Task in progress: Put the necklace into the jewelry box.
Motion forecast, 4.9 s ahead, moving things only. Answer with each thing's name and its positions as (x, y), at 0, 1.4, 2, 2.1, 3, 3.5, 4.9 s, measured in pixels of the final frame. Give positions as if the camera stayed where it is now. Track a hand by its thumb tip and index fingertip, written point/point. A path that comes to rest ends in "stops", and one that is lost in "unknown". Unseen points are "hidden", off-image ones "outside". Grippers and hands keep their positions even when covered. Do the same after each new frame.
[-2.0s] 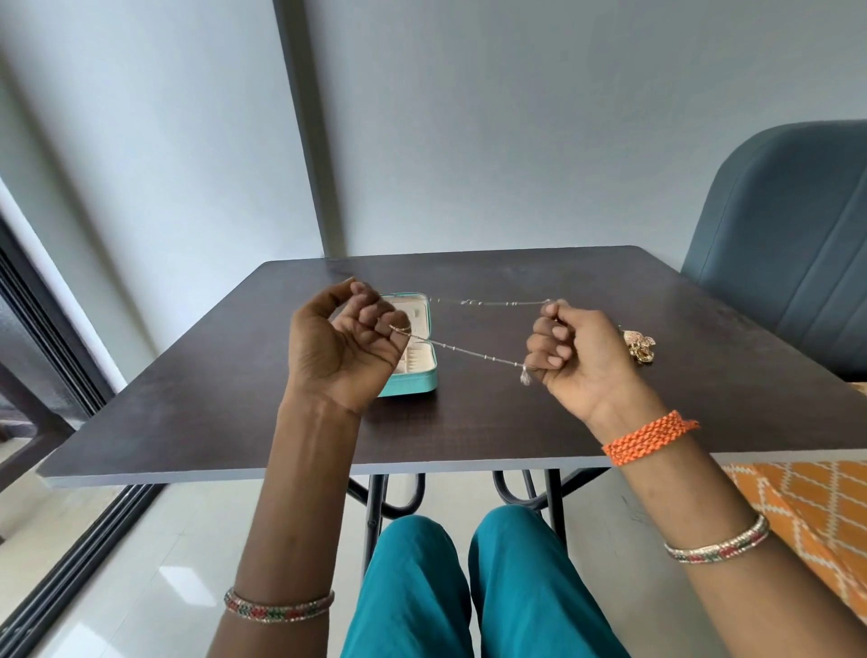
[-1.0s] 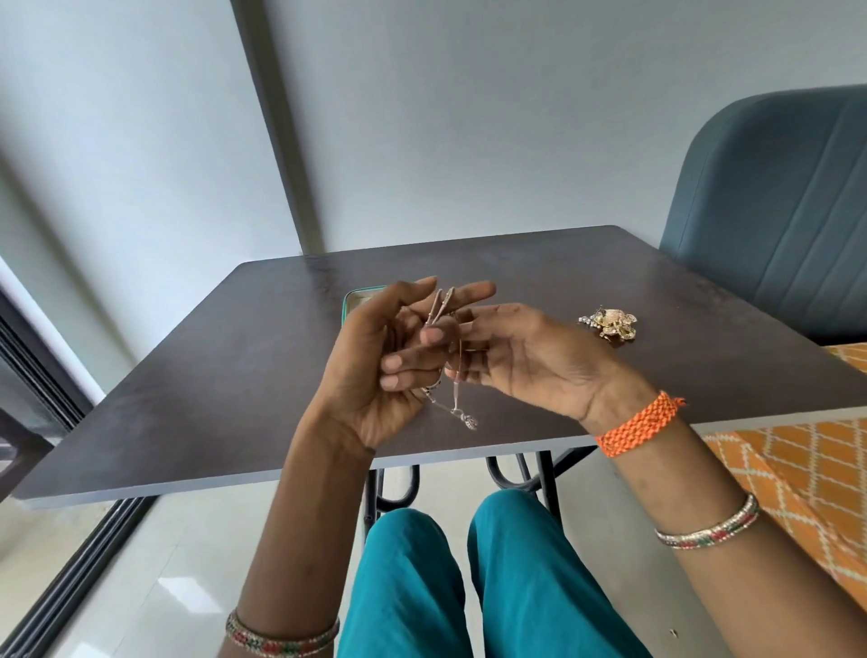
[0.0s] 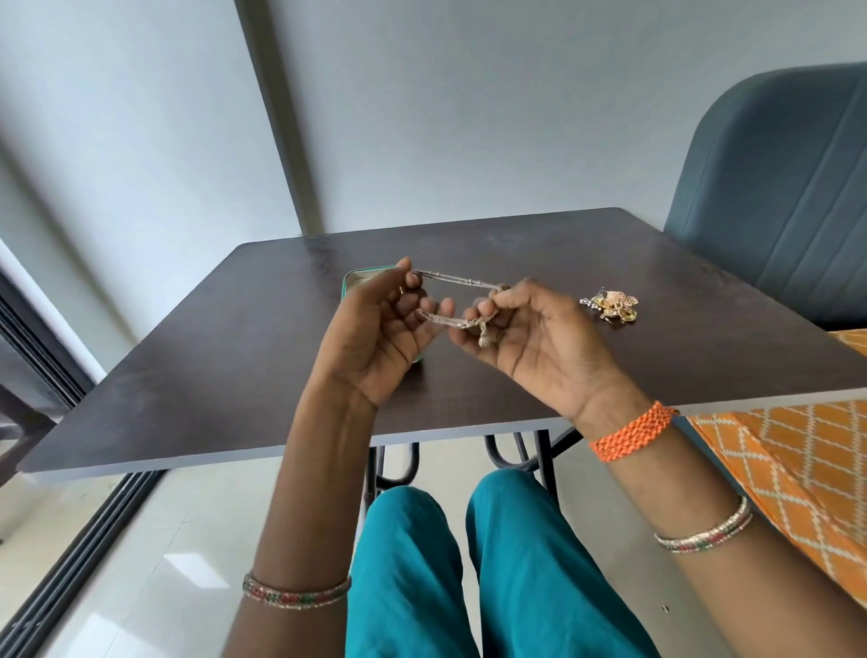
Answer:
silver chain necklace with pendant: (458, 304) (462, 353) (427, 309) (403, 307) (435, 359) (433, 368) (445, 341)
left hand: (413, 262)/(415, 280) (429, 286)/(428, 297) (354, 271)/(374, 258) (350, 272)/(371, 252) (418, 312)/(439, 320) (419, 329)/(408, 342) (442, 355)/(458, 359)
right hand: (490, 300)/(494, 299) (483, 322)/(477, 324) (486, 310)/(514, 314) (476, 313)/(495, 318) (415, 310)/(411, 299) (434, 337)/(413, 339) (427, 311)/(434, 319)

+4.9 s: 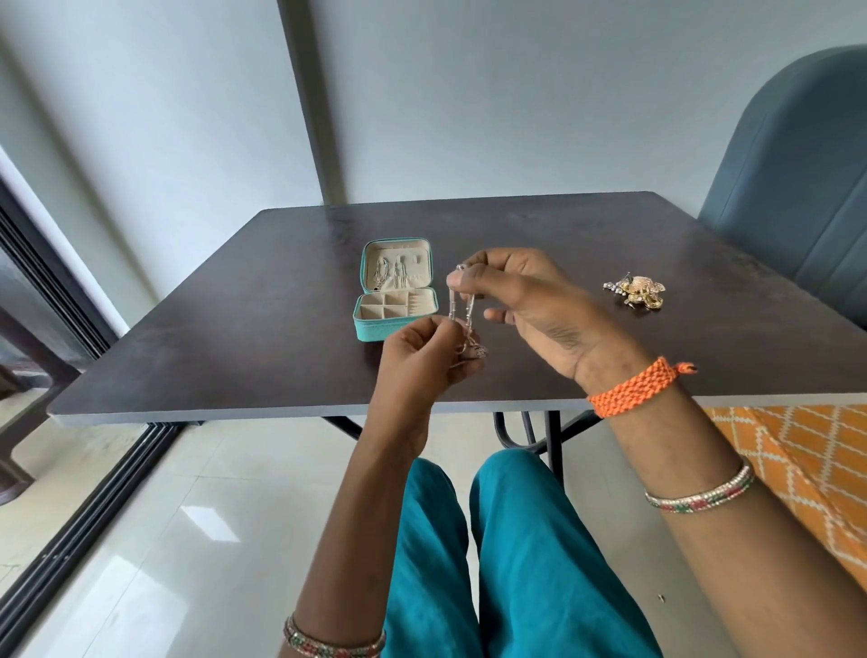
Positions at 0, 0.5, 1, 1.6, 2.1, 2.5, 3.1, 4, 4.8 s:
silver chain necklace with pendant: (463, 312) (461, 322) (455, 327) (453, 327) (443, 322) (442, 289) (429, 286) (412, 234) (413, 258)
left hand: (459, 327)/(475, 331) (457, 346)/(463, 343) (458, 314)/(460, 311) (444, 311)/(459, 316) (426, 312)/(409, 299) (441, 302)/(414, 281) (427, 261)/(407, 238) (364, 236)/(367, 256) (372, 222)/(377, 244)
right hand: (447, 280)/(454, 288) (447, 296)/(458, 288) (447, 289)/(447, 294) (446, 282)/(450, 280) (448, 315)/(449, 315) (447, 277)/(447, 278) (427, 261)/(432, 274) (409, 207)/(415, 213) (409, 231)/(412, 233)

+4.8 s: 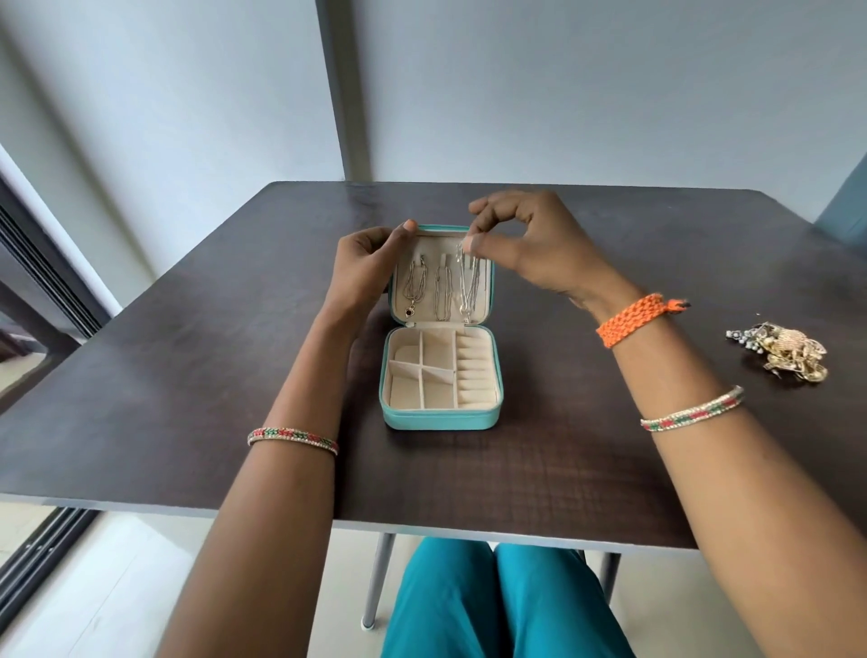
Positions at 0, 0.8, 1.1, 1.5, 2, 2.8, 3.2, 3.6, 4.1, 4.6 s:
left hand: (411, 221)/(415, 251) (408, 217)/(413, 241) (408, 216)/(413, 237) (408, 217)/(414, 235) (414, 214)/(419, 229) (398, 218)/(403, 243) stops
right hand: (466, 242)/(470, 245) (462, 244)/(463, 244) (464, 247)/(479, 234) (470, 251)/(475, 240) (472, 242)/(475, 232) (504, 276)/(464, 282) (496, 290)/(450, 292) (499, 280)/(451, 267) (492, 282)/(451, 272) (490, 282)/(457, 278)

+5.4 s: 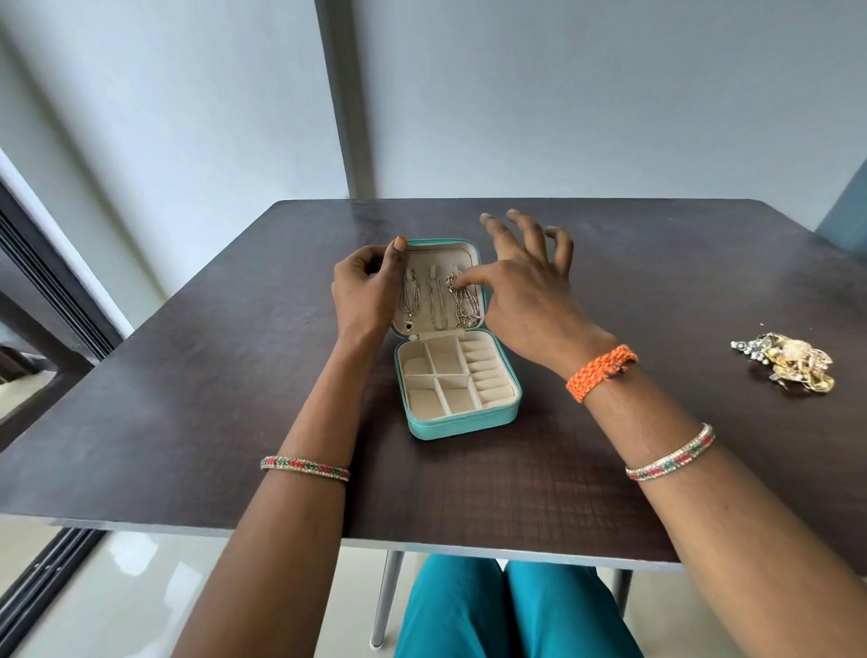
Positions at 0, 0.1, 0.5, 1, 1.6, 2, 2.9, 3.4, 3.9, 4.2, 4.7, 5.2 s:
left hand: (400, 237)/(406, 262) (400, 238)/(406, 262) (400, 238)/(407, 261) (401, 238)/(407, 261) (403, 239)/(409, 265) (406, 238)/(409, 263) (404, 232)/(410, 255) (404, 284)/(385, 278) (453, 368)/(438, 365) (466, 377)/(454, 370) (467, 377)/(455, 381) (465, 377)/(455, 389)
right hand: (493, 295)/(453, 279) (500, 293)/(457, 278) (500, 294)/(451, 282) (501, 301)/(459, 295) (506, 310)/(467, 312) (497, 320)/(469, 326) (411, 374)/(403, 368) (423, 358)/(408, 349) (460, 385)/(478, 379) (482, 386)/(493, 389) (489, 384)/(492, 376) (496, 377)/(484, 368)

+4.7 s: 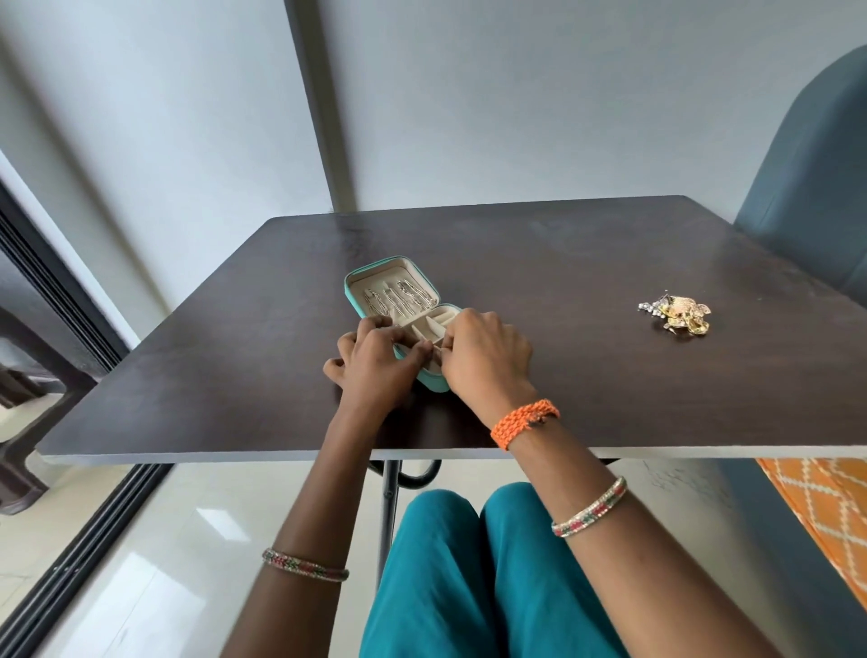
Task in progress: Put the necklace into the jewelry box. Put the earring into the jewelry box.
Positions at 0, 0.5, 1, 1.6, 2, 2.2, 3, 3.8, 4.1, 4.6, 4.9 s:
turquoise jewelry box: (409, 322) (409, 320) (419, 328) (428, 338) (427, 330) stops
bunch of gold and silver jewelry: (679, 315) (679, 315) (679, 315) (679, 315) (679, 315) (679, 315) (659, 320) (666, 316) (658, 313) (668, 315) (676, 318)
left hand: (427, 338)/(420, 344) (426, 338)/(420, 350) (410, 346)/(408, 348) (374, 336)/(388, 331) (526, 315)/(544, 318) (599, 294)/(621, 301) (625, 316)/(641, 309) (648, 326)/(640, 307) (644, 328)/(643, 306) (648, 324)/(666, 296) (660, 321)/(662, 311)
right hand: (442, 339)/(446, 335) (445, 331)/(437, 326) (471, 346)/(473, 333) (477, 348)/(482, 357) (625, 320)/(611, 317) (726, 306)/(721, 302) (675, 324)/(670, 302) (700, 334)/(690, 331) (676, 339)/(674, 340) (688, 321)/(688, 318) (675, 327)/(671, 330)

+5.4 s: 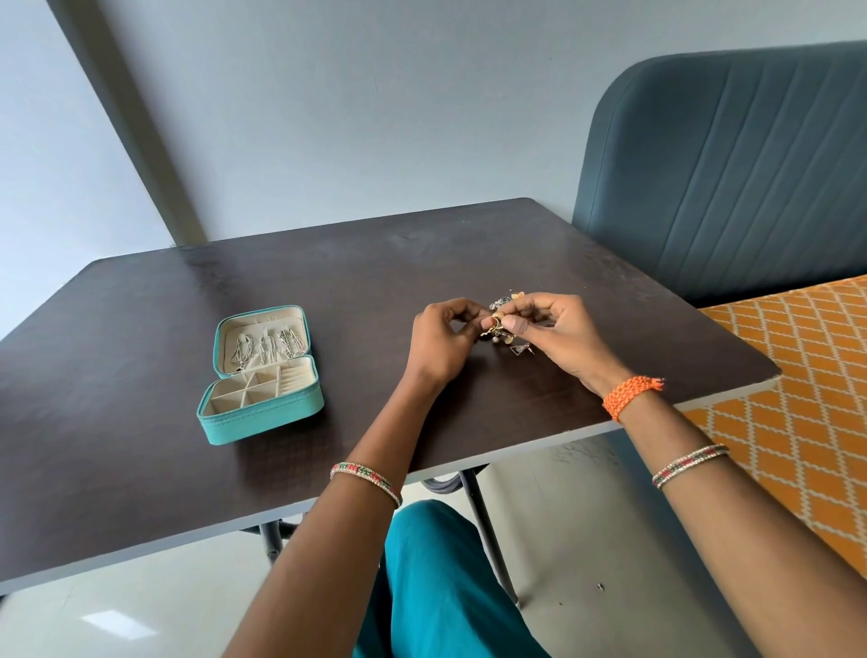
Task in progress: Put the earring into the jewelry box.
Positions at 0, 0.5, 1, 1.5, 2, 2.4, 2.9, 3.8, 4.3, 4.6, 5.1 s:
small gold earring: (496, 322) (496, 313) (496, 319) (487, 323) (314, 329) (288, 356) (286, 375) (296, 371) stops
left hand: (487, 319)/(488, 322) (463, 308)/(478, 299) (430, 326)/(447, 307) (401, 334)/(421, 316) (187, 297)/(214, 276) (258, 391)/(261, 354) (259, 389)/(276, 365) (253, 387)/(269, 371) (252, 398)/(261, 380) (263, 393)/(278, 373) (432, 350)/(442, 333)
right hand: (502, 322)/(499, 312) (504, 316)/(498, 307) (503, 325)/(497, 315) (492, 327)/(488, 318) (317, 334)/(316, 326) (291, 361)/(290, 354) (291, 372)/(284, 367) (345, 346)/(303, 357) (504, 305)/(475, 302) (542, 300)/(526, 288) (518, 297)/(518, 294)

